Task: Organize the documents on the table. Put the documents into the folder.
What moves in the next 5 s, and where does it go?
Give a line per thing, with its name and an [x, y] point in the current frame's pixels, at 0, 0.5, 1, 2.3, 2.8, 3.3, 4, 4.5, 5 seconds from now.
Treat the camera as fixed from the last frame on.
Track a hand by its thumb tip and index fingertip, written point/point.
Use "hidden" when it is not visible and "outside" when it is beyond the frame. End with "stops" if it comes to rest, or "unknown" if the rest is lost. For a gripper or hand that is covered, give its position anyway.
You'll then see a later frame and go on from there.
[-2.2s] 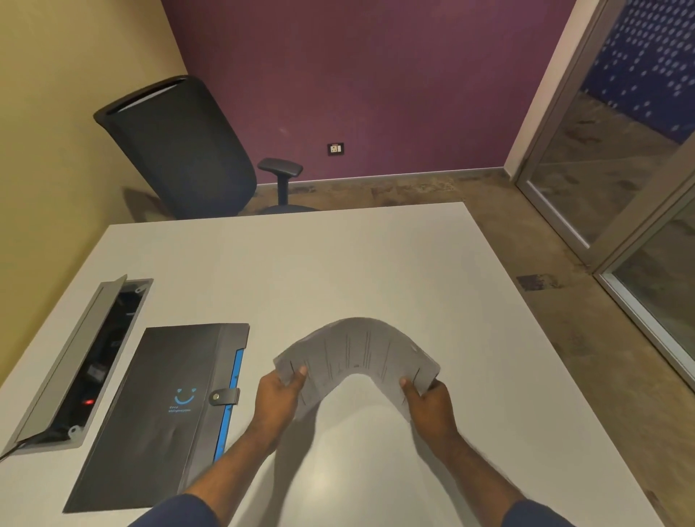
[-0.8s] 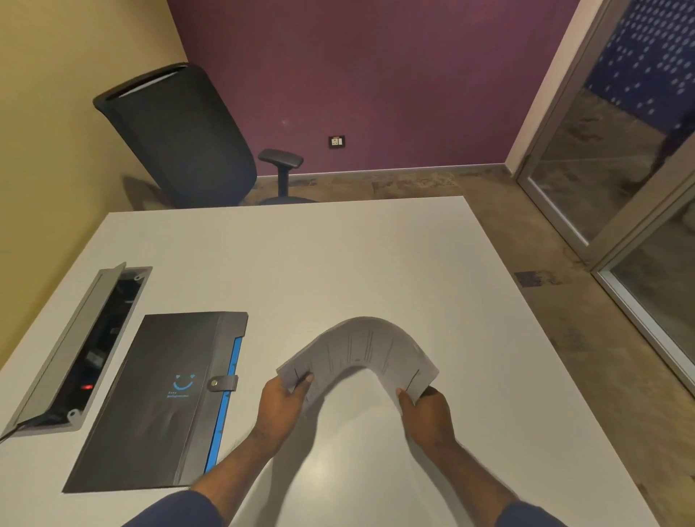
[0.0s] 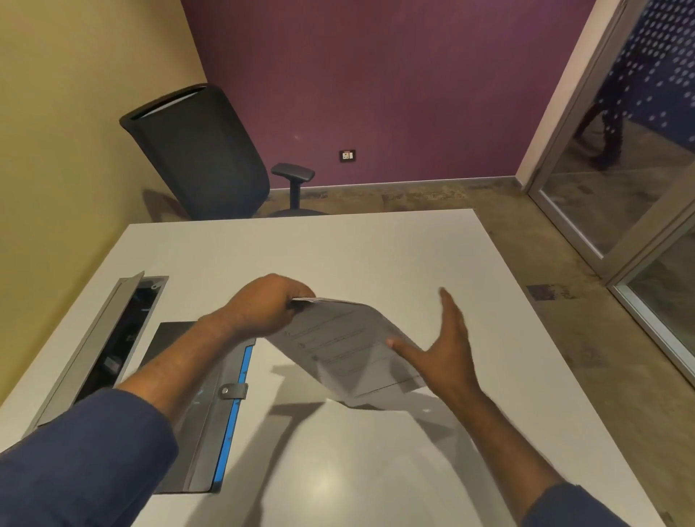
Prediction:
stack of printed white papers: [345, 348] [360, 347] [359, 353] [365, 359] [352, 377] [339, 383] [331, 393] [304, 376] [295, 383]
dark gray folder with blue dividers and smiley logo: [187, 411] [187, 411] [187, 411] [187, 411] [187, 411] [187, 411] [160, 392] stops
left hand: [301, 306]/[312, 314] [331, 291]/[327, 244] [320, 334]/[327, 326] [328, 373]/[332, 388] [304, 365]/[300, 376] [250, 406]/[216, 392] [238, 405]/[234, 386] [245, 413]/[253, 411] [237, 410]/[218, 387]
right hand: [389, 341]/[442, 290] [380, 339]/[379, 337] [388, 346]/[387, 329] [393, 384]/[391, 379] [382, 382]/[381, 371] [368, 388]/[367, 376] [356, 398]/[355, 387] [332, 382]/[331, 370] [325, 381]/[326, 375]

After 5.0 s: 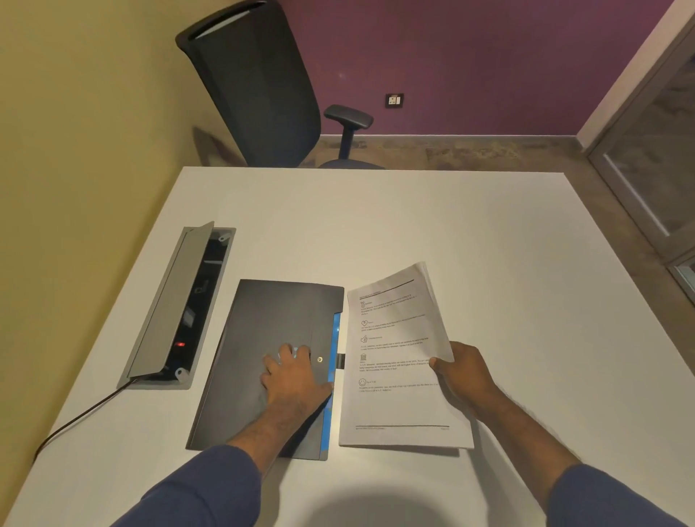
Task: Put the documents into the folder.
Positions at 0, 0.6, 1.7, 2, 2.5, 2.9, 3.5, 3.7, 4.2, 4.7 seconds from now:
stack of printed white papers: [397, 358] [387, 360] [448, 308] [420, 294] [380, 331] [380, 327] [407, 356] hidden hidden hidden
dark gray folder with blue dividers and smiley logo: [274, 362] [266, 356] [355, 363] [375, 370] [406, 361] [402, 352] [383, 364] [380, 369] [394, 367] [387, 366]
left hand: [332, 378]/[307, 352] [311, 367]/[313, 338] [369, 331]/[368, 310] [384, 340]/[380, 304] [374, 326]/[371, 291] [381, 324]/[376, 287] [403, 347]/[404, 313] [420, 371]/[425, 336] [424, 389]/[410, 351] [412, 393]/[397, 346]
right hand: [434, 359]/[432, 351] [425, 360]/[419, 356] [489, 288]/[486, 278] [462, 275]/[459, 261] [387, 307]/[387, 303] [391, 294]/[399, 292] [453, 347]/[448, 342] [450, 361]/[446, 355] [463, 366]/[458, 357] [426, 362]/[425, 365]

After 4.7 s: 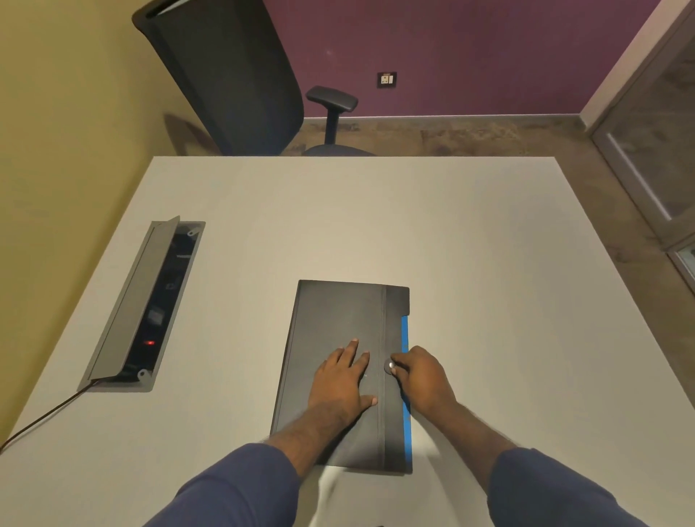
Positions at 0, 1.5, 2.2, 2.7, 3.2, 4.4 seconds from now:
dark gray folder with blue dividers and smiley logo: [345, 369] [345, 370] [346, 370] [342, 375] [282, 342] [226, 341]
left hand: [378, 394]/[365, 346] [377, 395]/[365, 346] [326, 380]/[291, 348] [293, 375]/[284, 375] [226, 351]/[221, 342] [173, 366]/[167, 343]
right hand: [392, 362]/[393, 364] [389, 361]/[403, 355] [391, 380]/[413, 374] [395, 371]/[402, 388] [341, 347]/[344, 351] [283, 358]/[286, 352]

